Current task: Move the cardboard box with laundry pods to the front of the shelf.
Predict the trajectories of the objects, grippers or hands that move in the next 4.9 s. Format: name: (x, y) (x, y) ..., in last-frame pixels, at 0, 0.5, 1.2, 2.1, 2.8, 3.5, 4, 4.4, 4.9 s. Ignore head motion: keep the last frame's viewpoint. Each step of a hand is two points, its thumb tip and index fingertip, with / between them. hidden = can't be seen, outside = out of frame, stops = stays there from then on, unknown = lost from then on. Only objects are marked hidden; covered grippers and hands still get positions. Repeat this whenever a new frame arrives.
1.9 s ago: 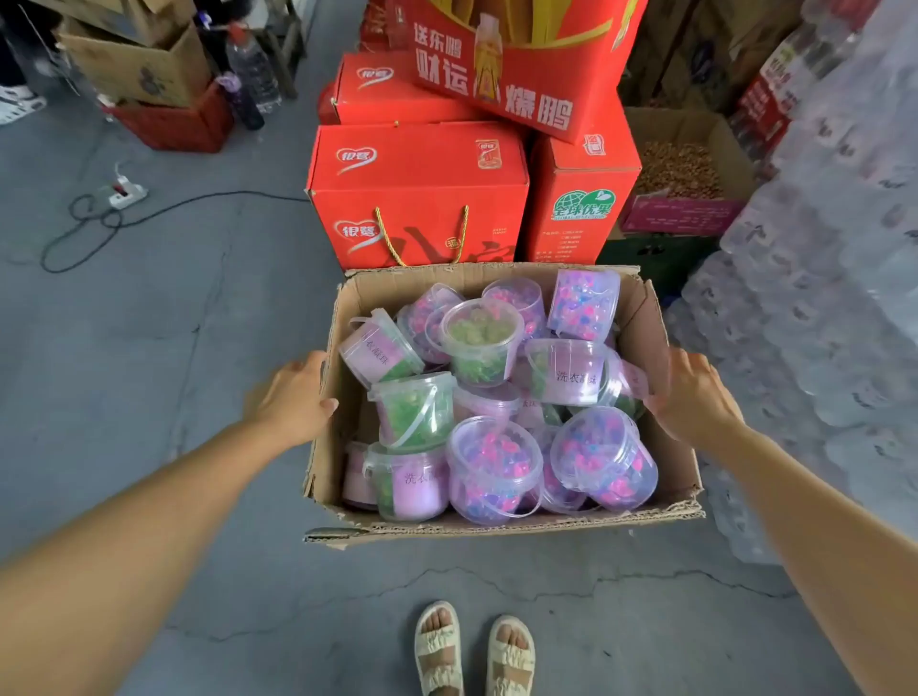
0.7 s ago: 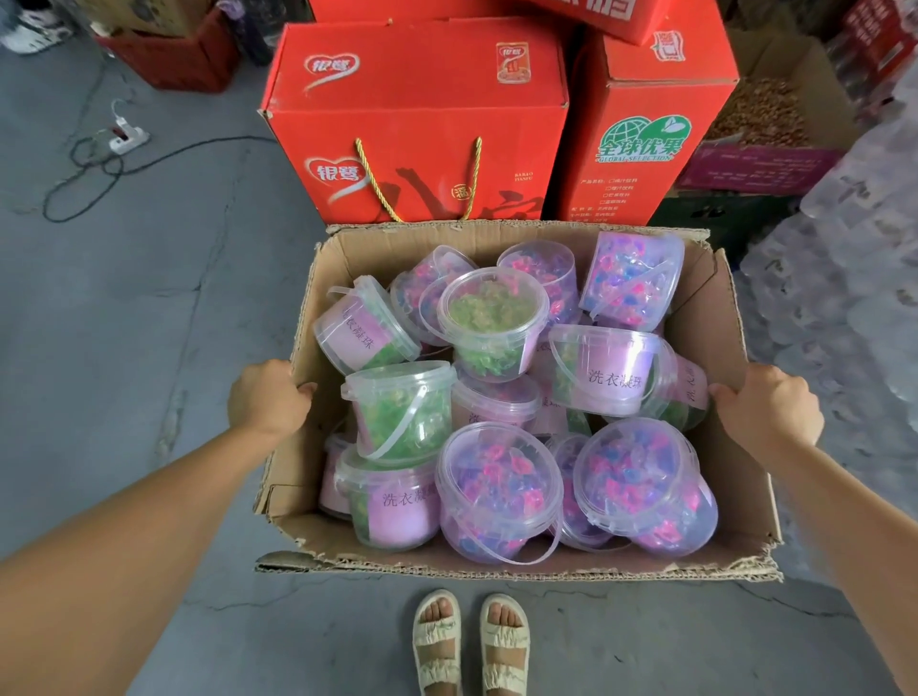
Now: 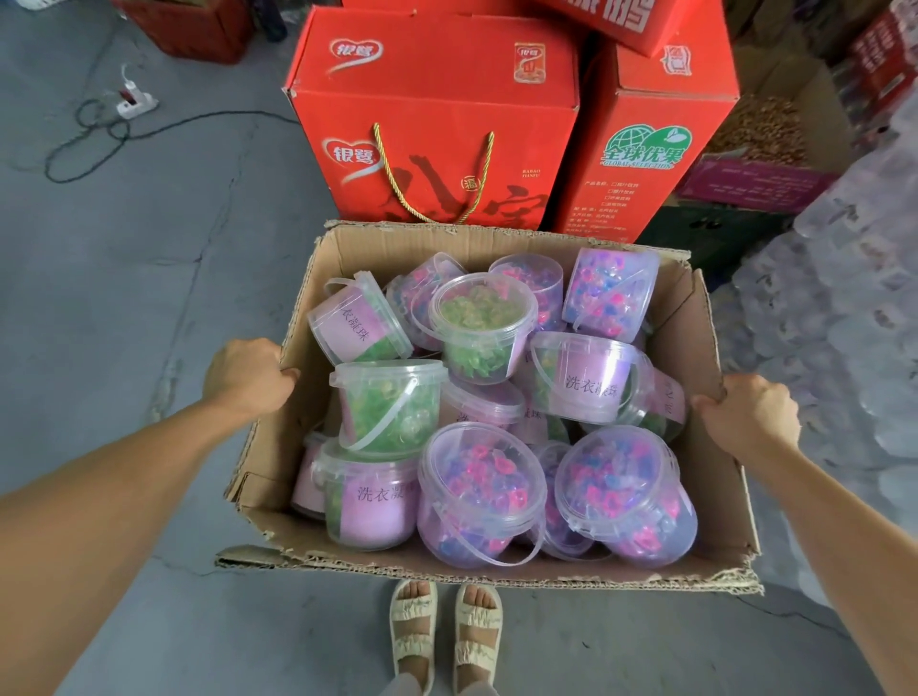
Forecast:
open cardboard box of laundry pods: (498, 405) (455, 455) (145, 463) outside outside outside outside outside outside
left hand: (292, 370)/(263, 383) (208, 424)/(168, 451) outside outside outside outside outside outside outside
right hand: (697, 398)/(716, 406) (684, 406)/(698, 420) (449, 339)/(460, 353) (173, 83)/(189, 89) outside outside outside outside outside

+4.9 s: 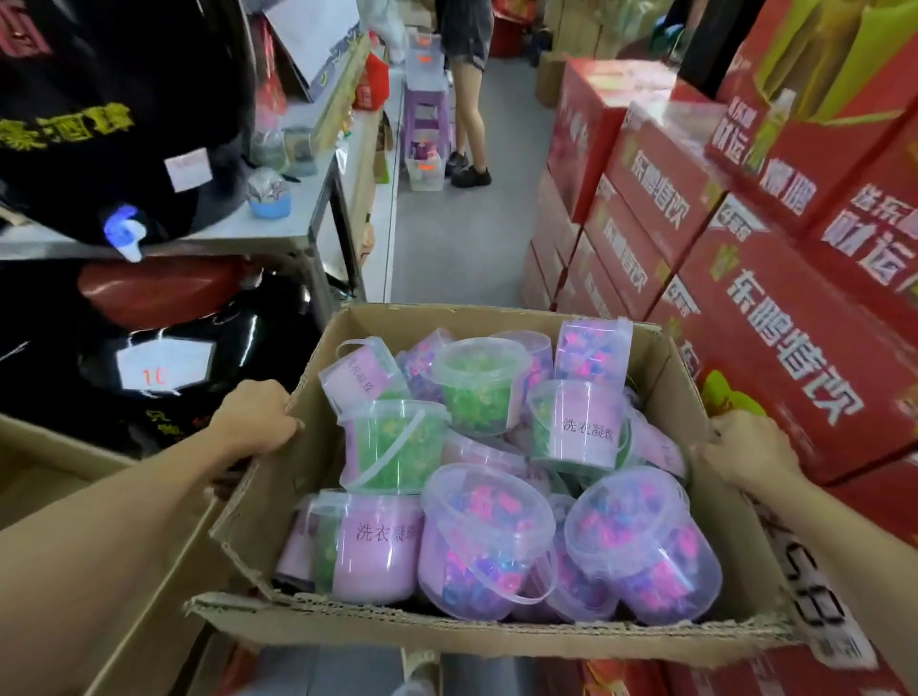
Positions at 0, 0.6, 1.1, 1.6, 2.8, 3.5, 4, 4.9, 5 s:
open cardboard box of laundry pods: (499, 476) (491, 322) (496, 264) (492, 229) (464, 179) (451, 145) (450, 126) (445, 103) (446, 101)
left hand: (299, 427)/(276, 435) (349, 299)/(338, 305) (369, 257)/(359, 256) (374, 223)/(363, 220) (370, 164)/(362, 167) (363, 138)/(353, 142) (371, 128)/(362, 130) (379, 118)/(377, 113) (382, 116)/(381, 114)
right hand: (695, 449)/(720, 462) (630, 301)/(645, 304) (614, 246)/(621, 247) (599, 215)/(604, 216) (555, 168)/(554, 174) (524, 131)/(526, 133) (517, 113)/(517, 107) (492, 87)/(494, 86) (488, 85)/(491, 82)

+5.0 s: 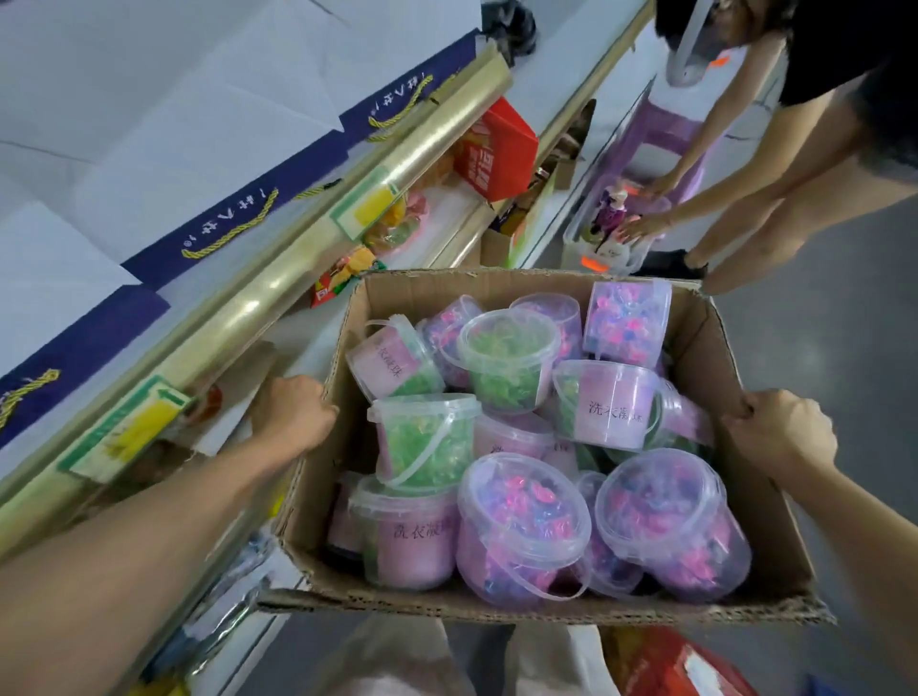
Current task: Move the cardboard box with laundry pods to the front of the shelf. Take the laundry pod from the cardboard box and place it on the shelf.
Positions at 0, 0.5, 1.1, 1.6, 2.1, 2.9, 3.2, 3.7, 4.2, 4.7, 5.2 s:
open cardboard box of laundry pods: (538, 445) (572, 372) (566, 369) (559, 424) (509, 465) (478, 473) (479, 472) (481, 468) (480, 467) (489, 465) (489, 465)
clear tub of pink and blue pods: (521, 528) (521, 528) (521, 528) (521, 528) (521, 528) (521, 528) (521, 528) (521, 528) (521, 528) (521, 528) (512, 468)
clear tub of pink and blue pods: (671, 522) (671, 522) (671, 522) (671, 522) (671, 522) (671, 522) (671, 522) (671, 522) (671, 522) (671, 522) (525, 448)
left hand: (330, 408)/(308, 426) (355, 450)/(345, 464) (392, 517)/(386, 540) (436, 580)/(442, 601) (437, 591)/(441, 607) (424, 570)/(435, 576) (429, 567)/(439, 577) (431, 569)/(429, 578) (465, 549)/(449, 557) (512, 504)/(499, 531) (512, 507)/(514, 523)
right hand: (739, 422)/(749, 435) (687, 293)/(692, 293) (619, 271)/(628, 270) (592, 319)/(600, 315) (546, 369)/(556, 369) (510, 397)/(523, 395) (511, 399)/(522, 399) (512, 398)/(516, 392) (520, 414)/(513, 403) (527, 444)/(520, 421) (527, 445)/(527, 427)

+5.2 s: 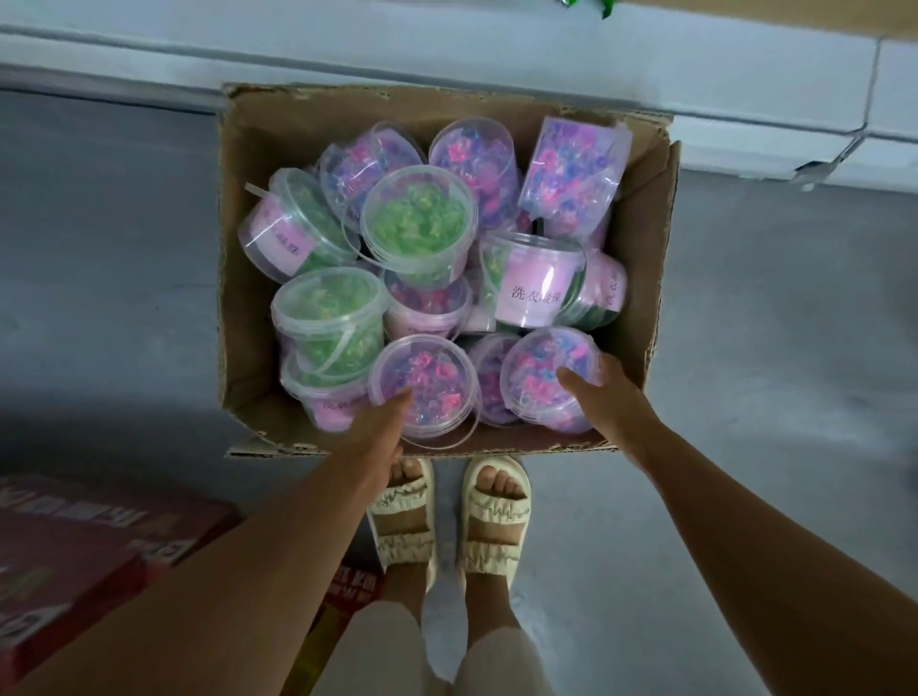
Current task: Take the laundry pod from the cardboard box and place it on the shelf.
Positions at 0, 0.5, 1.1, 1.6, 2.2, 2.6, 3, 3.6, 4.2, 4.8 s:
right hand: (557, 365)/(593, 349) (575, 374)/(615, 355) unknown

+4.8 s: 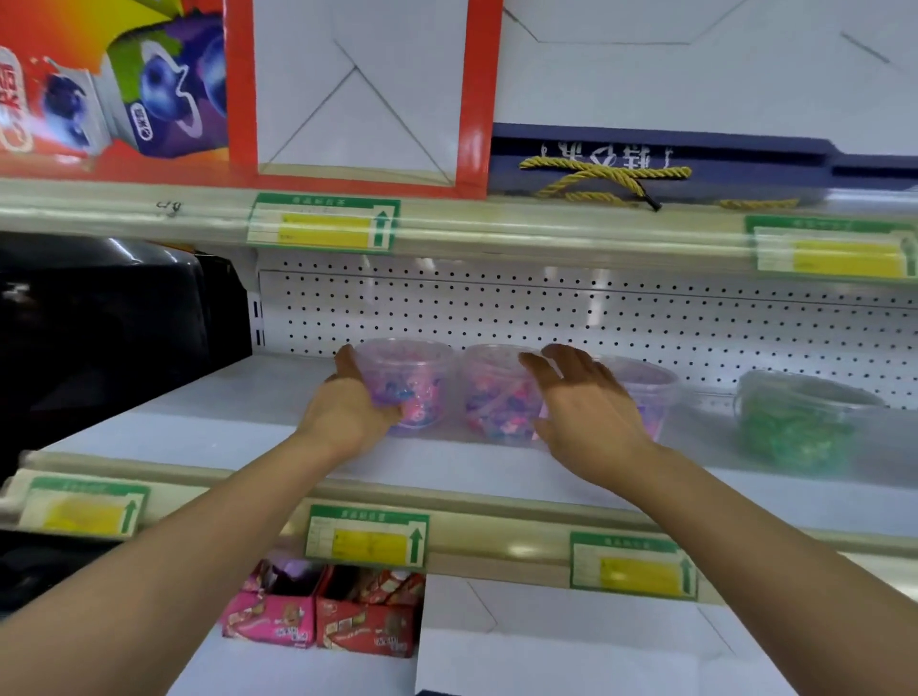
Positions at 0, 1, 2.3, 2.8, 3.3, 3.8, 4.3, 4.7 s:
left hand: (404, 408)/(349, 357) outside outside outside outside outside outside outside
right hand: (539, 418)/(527, 354) outside outside outside outside outside outside outside

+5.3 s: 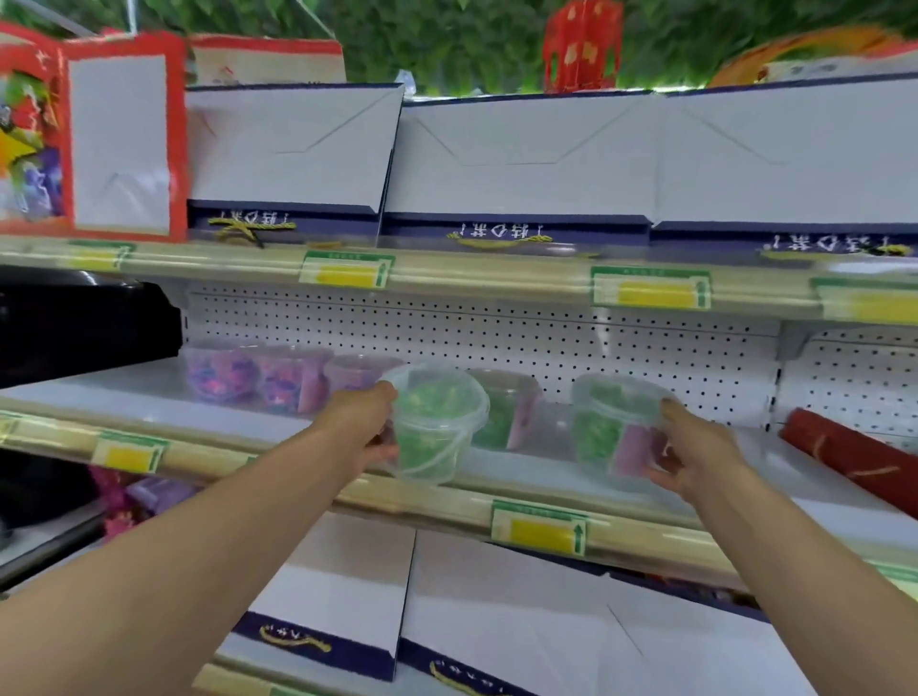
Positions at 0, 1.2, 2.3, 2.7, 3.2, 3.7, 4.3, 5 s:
clear tub of green pods with white handle: (433, 420) (436, 414) (454, 401) (442, 401) (442, 401) hidden hidden hidden
left hand: (397, 391)/(400, 398) (427, 411)/(404, 378) (445, 425)/(442, 370) (465, 486)/(472, 420) outside outside outside outside
right hand: (654, 404)/(657, 425) (588, 451)/(562, 416) (618, 450)/(629, 392) (601, 488)/(591, 428) outside outside outside outside

